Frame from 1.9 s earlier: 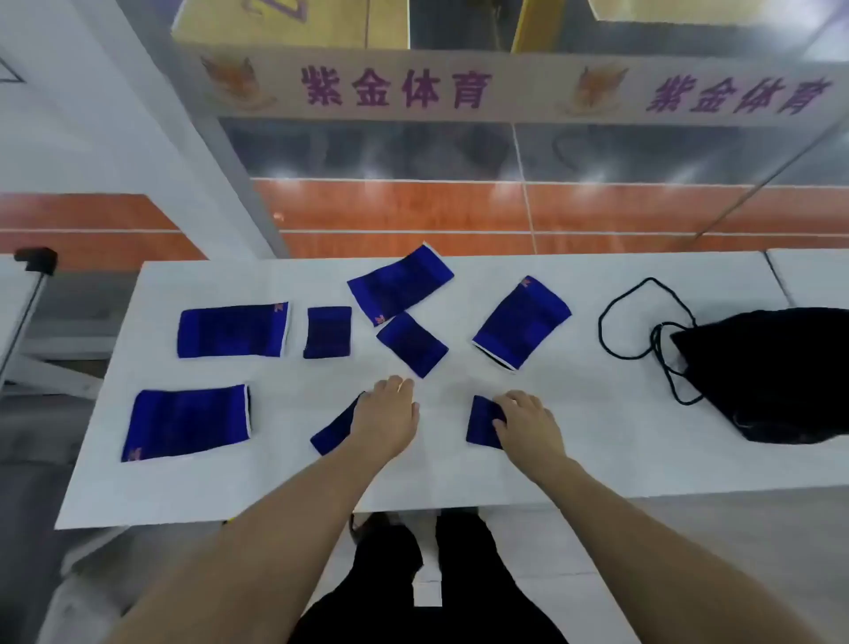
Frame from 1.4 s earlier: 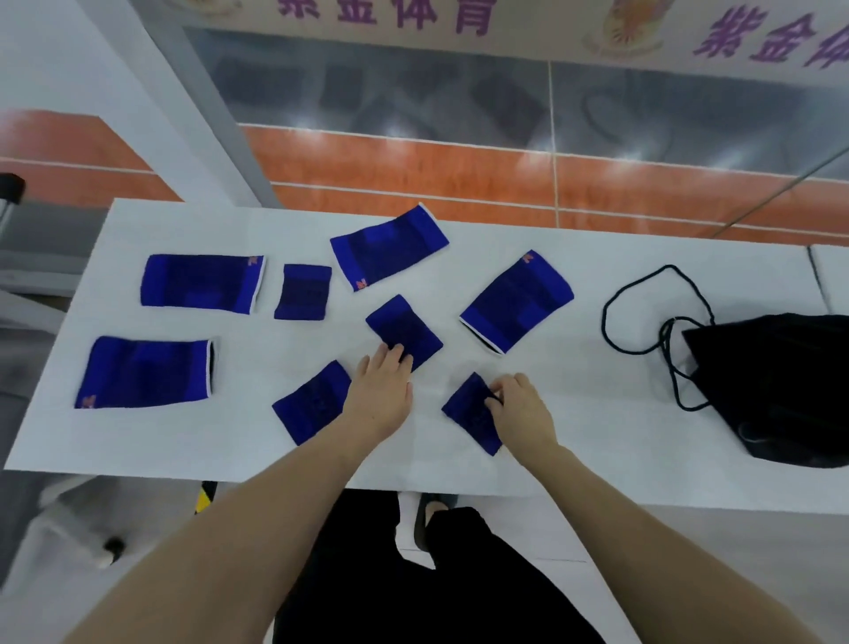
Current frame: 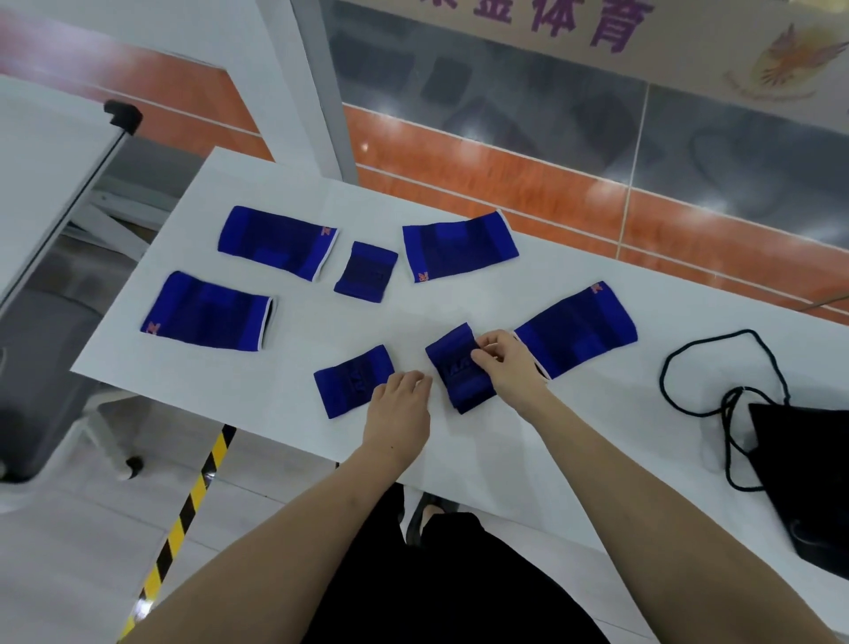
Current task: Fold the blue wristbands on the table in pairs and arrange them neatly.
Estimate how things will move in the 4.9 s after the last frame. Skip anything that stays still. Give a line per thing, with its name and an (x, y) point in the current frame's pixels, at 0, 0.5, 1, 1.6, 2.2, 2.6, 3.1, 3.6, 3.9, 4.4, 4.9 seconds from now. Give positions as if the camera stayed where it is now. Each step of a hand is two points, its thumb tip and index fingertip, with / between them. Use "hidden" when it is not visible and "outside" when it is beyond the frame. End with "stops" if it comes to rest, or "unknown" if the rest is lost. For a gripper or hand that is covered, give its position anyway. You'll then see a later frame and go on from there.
small blue wristband: (460, 365) (455, 371) (466, 371) (473, 391) (473, 385) stops
small blue wristband: (467, 398) (464, 394) (463, 342) (472, 404) (473, 388) (472, 385) stops
small blue wristband: (353, 381) (353, 381) (353, 381) (353, 381) (353, 381) (353, 381) (353, 381) (353, 381) (358, 374) (337, 353) (337, 348)
small blue wristband: (366, 272) (366, 272) (366, 272) (366, 272) (366, 272) (366, 272) (366, 272) (366, 272) (366, 272) (364, 269) (384, 324)
left hand: (415, 404)/(426, 375) (432, 407)/(444, 386) (453, 368)/(431, 342) (456, 413)/(458, 397) (455, 385)/(448, 360) (430, 421)/(455, 383) (439, 420)/(462, 378) (400, 435)/(410, 397) (346, 443)/(345, 403) (308, 379)/(319, 344) (298, 367)/(318, 338)
right hand: (477, 349)/(478, 346) (473, 364)/(478, 350) (484, 368)/(481, 361) (491, 413)/(488, 400) (489, 383)/(492, 365) (491, 392)/(491, 370) (488, 391)/(488, 370) (485, 387)/(482, 372) (431, 368)/(423, 356) (366, 317)/(362, 289) (390, 334)/(400, 332)

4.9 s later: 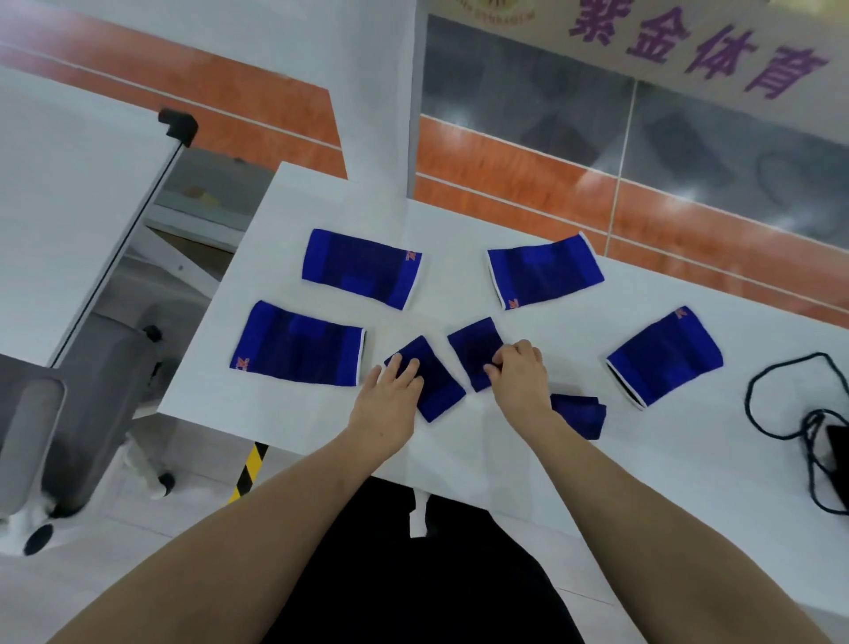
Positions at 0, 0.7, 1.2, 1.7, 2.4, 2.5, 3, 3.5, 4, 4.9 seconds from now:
small blue wristband: (428, 377) (450, 384) (457, 410) (450, 393) (462, 374) (464, 358) (461, 384) (464, 369) stops
small blue wristband: (478, 352) (494, 358) (449, 379) (448, 381) (461, 368) (462, 354) (462, 369) (464, 367) stops
left hand: (406, 403)/(420, 372) (435, 390)/(435, 368) (432, 394)/(422, 368) (428, 402)/(433, 391) (444, 366)/(450, 359) (442, 357)/(449, 348) (444, 392)/(448, 376) (449, 366)/(445, 344) (433, 393)/(454, 359) (435, 403)/(455, 361)
right hand: (490, 365)/(498, 362) (518, 355)/(518, 343) (476, 378)/(473, 367) (472, 382)/(471, 369) (475, 359)/(482, 337) (484, 349)/(486, 327) (479, 395)/(479, 380) (481, 368)/(487, 355) (480, 364)/(490, 342) (482, 375)/(478, 351)

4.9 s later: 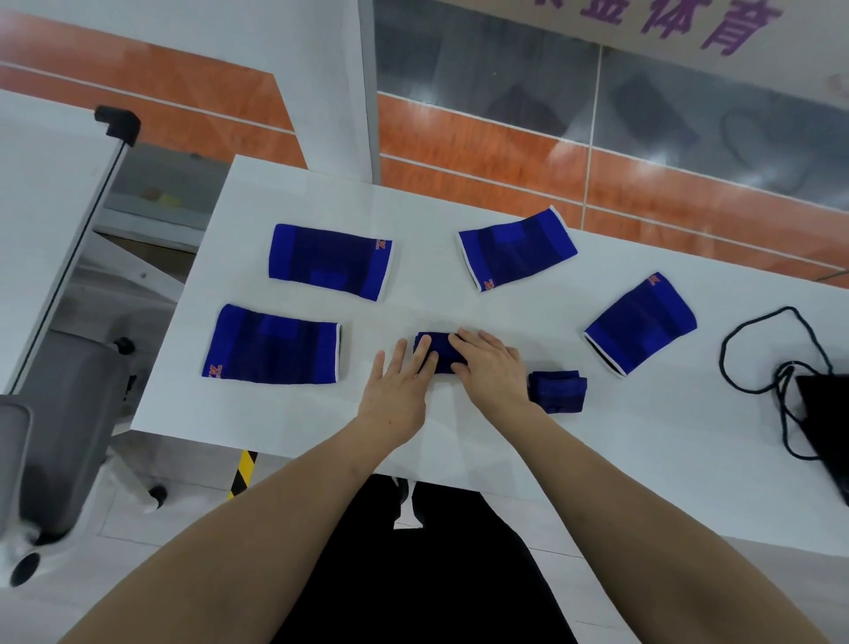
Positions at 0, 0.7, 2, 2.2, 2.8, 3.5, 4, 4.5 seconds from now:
large blue band with white trim: (517, 250) (517, 250) (572, 283) (583, 284) (606, 277) (606, 277) (591, 284) (579, 290)
large blue band with white trim: (641, 324) (663, 313) (648, 347) (640, 349) (673, 346) (625, 282) (590, 281) (577, 286)
left hand: (414, 393)/(431, 349) (547, 351)/(554, 330) (570, 325)/(568, 313) (584, 330)/(580, 319) (658, 308)/(649, 293) (606, 264)/(593, 254) (574, 294)/(562, 264) (549, 302)/(541, 282)
right hand: (459, 360)/(454, 336) (618, 350)/(613, 332) (648, 348)/(646, 337) (666, 327)/(673, 306) (699, 309)/(700, 305) (654, 281)/(648, 272) (618, 280)/(613, 271) (602, 287)/(608, 285)

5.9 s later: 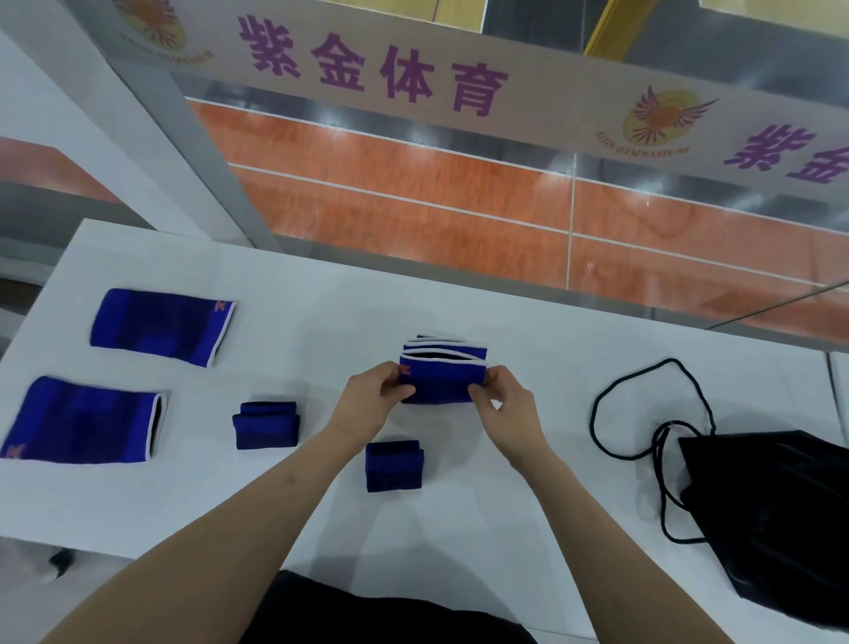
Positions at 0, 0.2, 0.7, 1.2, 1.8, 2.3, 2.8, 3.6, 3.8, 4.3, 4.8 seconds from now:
large blue band with white trim: (162, 327) (162, 327) (162, 327) (162, 327) (162, 327) (159, 324) (200, 337) (199, 350) (204, 349) (164, 343) (98, 372)
large blue band with white trim: (84, 421) (84, 421) (84, 421) (84, 421) (84, 421) (83, 420) (99, 399) (94, 366) stops
left hand: (408, 387)/(410, 384) (407, 377)/(407, 376) (429, 377)/(434, 348) (433, 379)/(438, 342) (263, 388)/(266, 367) (88, 415)/(95, 404) (86, 412)/(97, 391) (117, 359)/(105, 354) (124, 362)/(95, 334) (61, 376)/(59, 377) (41, 440)/(30, 447)
right hand: (477, 387)/(475, 380) (476, 377)/(475, 377) (467, 377)/(471, 347) (462, 381)/(468, 347) (332, 388)/(334, 367) (178, 364)/(181, 349) (202, 353)/(218, 347) (220, 368)/(221, 353) (234, 362)/(232, 346) (190, 340)/(201, 316) (78, 300)/(71, 300)

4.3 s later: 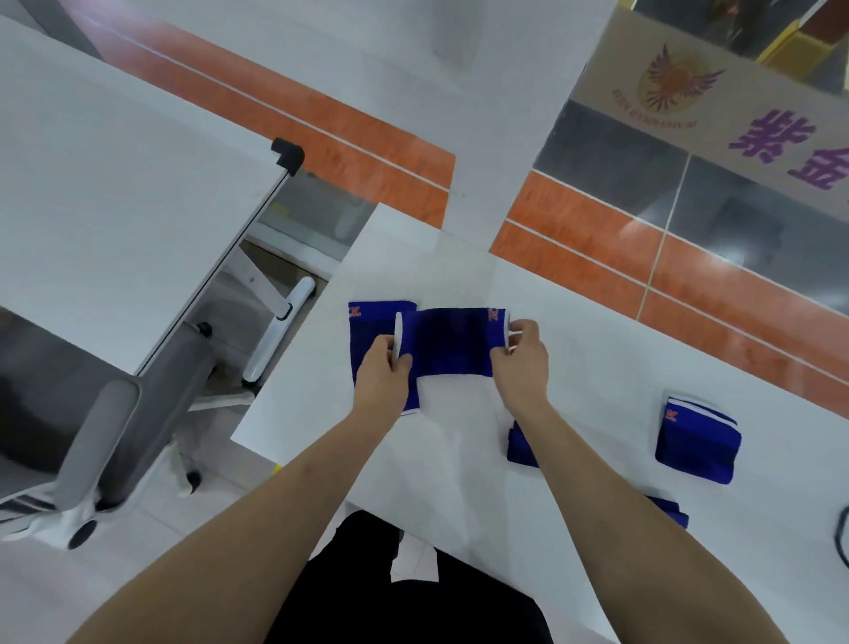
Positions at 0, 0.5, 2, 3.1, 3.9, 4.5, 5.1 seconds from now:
small blue wristband: (521, 447) (521, 447) (521, 447) (521, 447) (521, 447) (521, 447) (542, 446)
small blue wristband: (521, 445) (521, 445) (521, 445) (521, 445) (521, 445) (521, 445) (543, 444)
large blue band with white trim: (452, 341) (388, 351) (398, 367) (432, 376) (438, 363) (443, 361) (434, 360)
large blue band with white trim: (373, 335) (373, 335) hidden (432, 390) (438, 367) (443, 365) (434, 365)
left hand: (403, 356)/(401, 357) (377, 408)/(365, 411) (354, 407)/(348, 398) (396, 405)/(405, 400) (408, 372)/(402, 329) (430, 381)/(439, 346) (542, 457)/(542, 423)
right hand: (497, 350)/(509, 330) (412, 287)/(403, 286) (416, 321)/(415, 311) (450, 433)/(444, 402) (457, 371)/(478, 343) (457, 373)/(465, 348) (614, 478)/(613, 458)

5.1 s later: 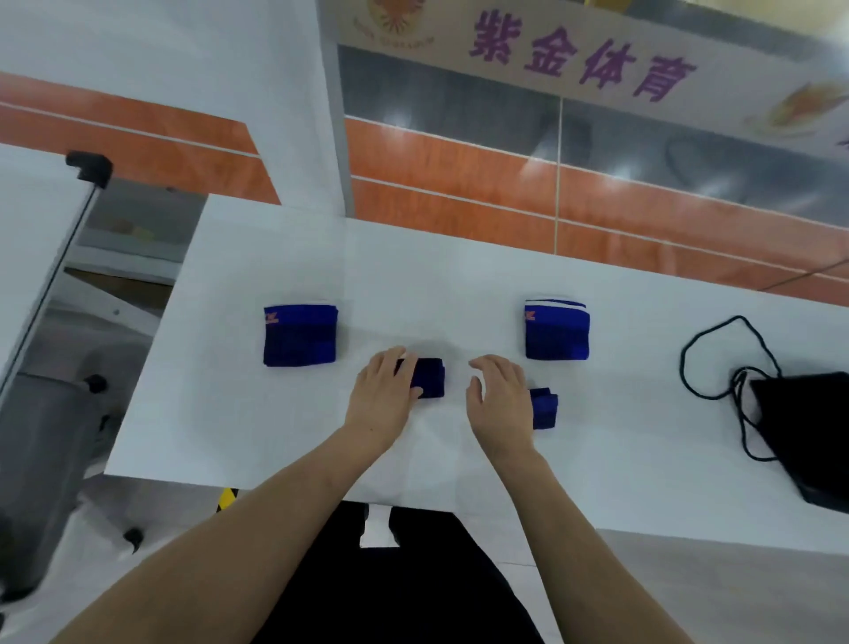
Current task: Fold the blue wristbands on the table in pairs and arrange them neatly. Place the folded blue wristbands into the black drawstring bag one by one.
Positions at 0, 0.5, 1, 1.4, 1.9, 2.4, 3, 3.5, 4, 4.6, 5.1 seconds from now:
small blue wristband: (543, 408) (512, 411) (522, 423) (650, 470) outside outside outside outside outside outside outside
small blue wristband: (543, 412) (513, 413) (522, 424) (650, 472) outside outside outside outside outside outside outside
small blue wristband: (424, 378) (433, 392) (450, 417) (585, 427) (845, 507) outside outside hidden hidden outside outside
small blue wristband: (424, 376) (434, 389) (450, 414) (586, 426) (848, 507) outside outside hidden hidden outside outside
left hand: (416, 386)/(410, 356) (432, 404)/(428, 370) (451, 432)/(442, 402) (595, 439)/(594, 406) outside outside outside (838, 441)/(830, 422) outside (785, 493)/(762, 463) (636, 463)/(617, 438)
right hand: (478, 382)/(475, 366) (531, 426)/(520, 388) (530, 441)/(535, 417) (673, 484)/(688, 460) outside outside outside outside outside (833, 483)/(825, 460) (704, 441)/(689, 419)

